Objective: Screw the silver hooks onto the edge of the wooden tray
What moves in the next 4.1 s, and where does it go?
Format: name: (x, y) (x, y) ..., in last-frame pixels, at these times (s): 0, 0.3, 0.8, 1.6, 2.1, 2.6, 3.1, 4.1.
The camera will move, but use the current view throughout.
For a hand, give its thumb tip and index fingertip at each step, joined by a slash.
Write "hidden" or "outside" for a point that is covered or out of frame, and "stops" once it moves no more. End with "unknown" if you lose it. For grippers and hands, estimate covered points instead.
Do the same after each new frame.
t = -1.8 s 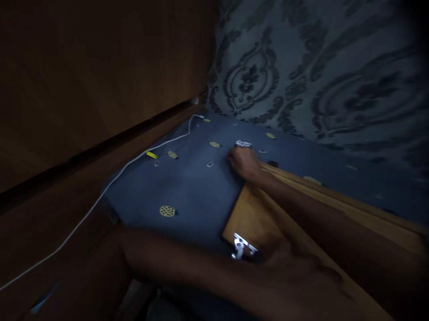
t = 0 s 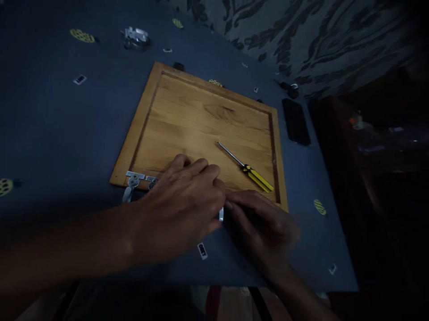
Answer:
right hand: (226, 199)/(219, 200) (226, 200)/(218, 197) (227, 201)/(221, 200) (225, 205)/(214, 206) (223, 204)/(218, 207) (221, 201)/(215, 203) (223, 205)/(222, 196) (235, 200)/(230, 196)

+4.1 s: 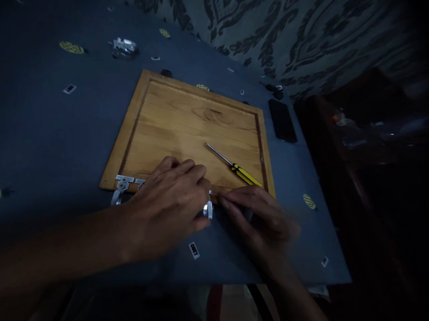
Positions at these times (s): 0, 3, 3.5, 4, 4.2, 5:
yellow and black screwdriver: (235, 167) hidden hidden (284, 206) (283, 206) (280, 205)

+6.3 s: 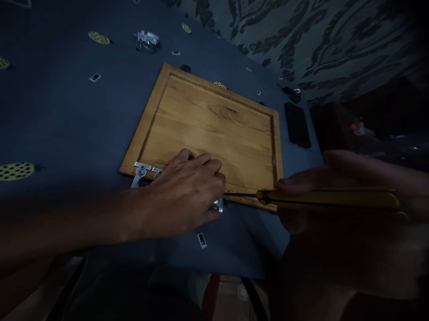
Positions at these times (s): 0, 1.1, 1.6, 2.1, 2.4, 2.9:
yellow and black screwdriver: (307, 199) (304, 203) (308, 200) (311, 197) (316, 198) (344, 192)
right hand: (335, 189)/(324, 150) (307, 213)/(296, 185) unknown

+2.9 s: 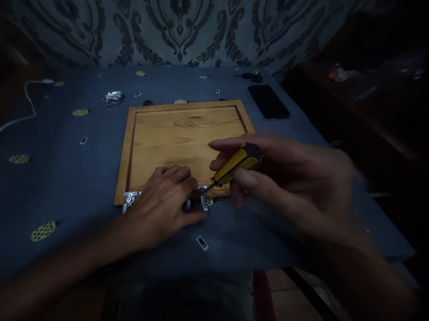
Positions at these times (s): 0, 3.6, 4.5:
yellow and black screwdriver: (228, 169) (240, 187) (251, 171)
right hand: (222, 174)/(211, 154) (210, 196)/(224, 192) (226, 177)/(230, 170)

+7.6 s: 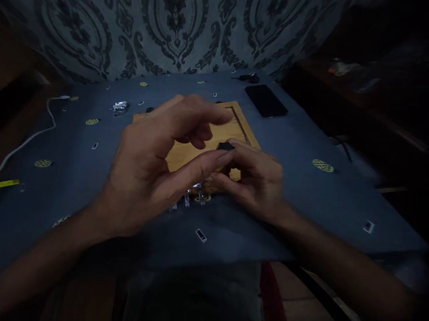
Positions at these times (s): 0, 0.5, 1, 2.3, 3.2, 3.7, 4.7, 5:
yellow and black screwdriver: (222, 158) (222, 161) (225, 165) (210, 152) (210, 157) (204, 163) (210, 168) (214, 167)
left hand: (233, 152)/(241, 134) (234, 149)/(238, 149) (234, 151)/(242, 145) (207, 140)/(211, 114) (207, 148)/(212, 130) (188, 150)/(204, 134) (199, 152)/(201, 135) (200, 152)/(210, 134)
right hand: (198, 171)/(218, 177) (201, 171)/(215, 167) (215, 195)/(205, 191) (214, 198)/(205, 193) (213, 195)/(212, 200) (216, 194)/(207, 197) (213, 194)/(207, 197) (212, 194)/(207, 197)

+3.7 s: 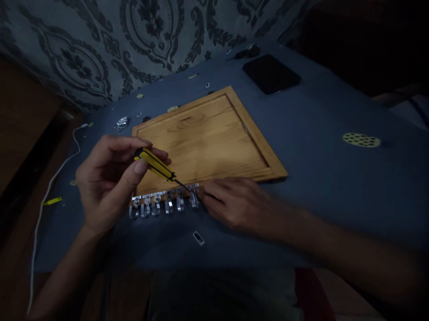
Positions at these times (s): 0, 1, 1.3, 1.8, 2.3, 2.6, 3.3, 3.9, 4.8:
yellow and black screwdriver: (163, 170) (165, 175) (166, 175) (168, 173) (178, 175) (178, 176) (176, 177) (161, 173) (167, 176)
left hand: (148, 160)/(150, 145) (149, 163)/(144, 148) (148, 163)/(147, 146) (150, 165)/(150, 147) (165, 164)/(162, 142) (169, 167)/(169, 146) (171, 168)/(165, 144) (145, 155)/(124, 134) (162, 163)/(150, 141)

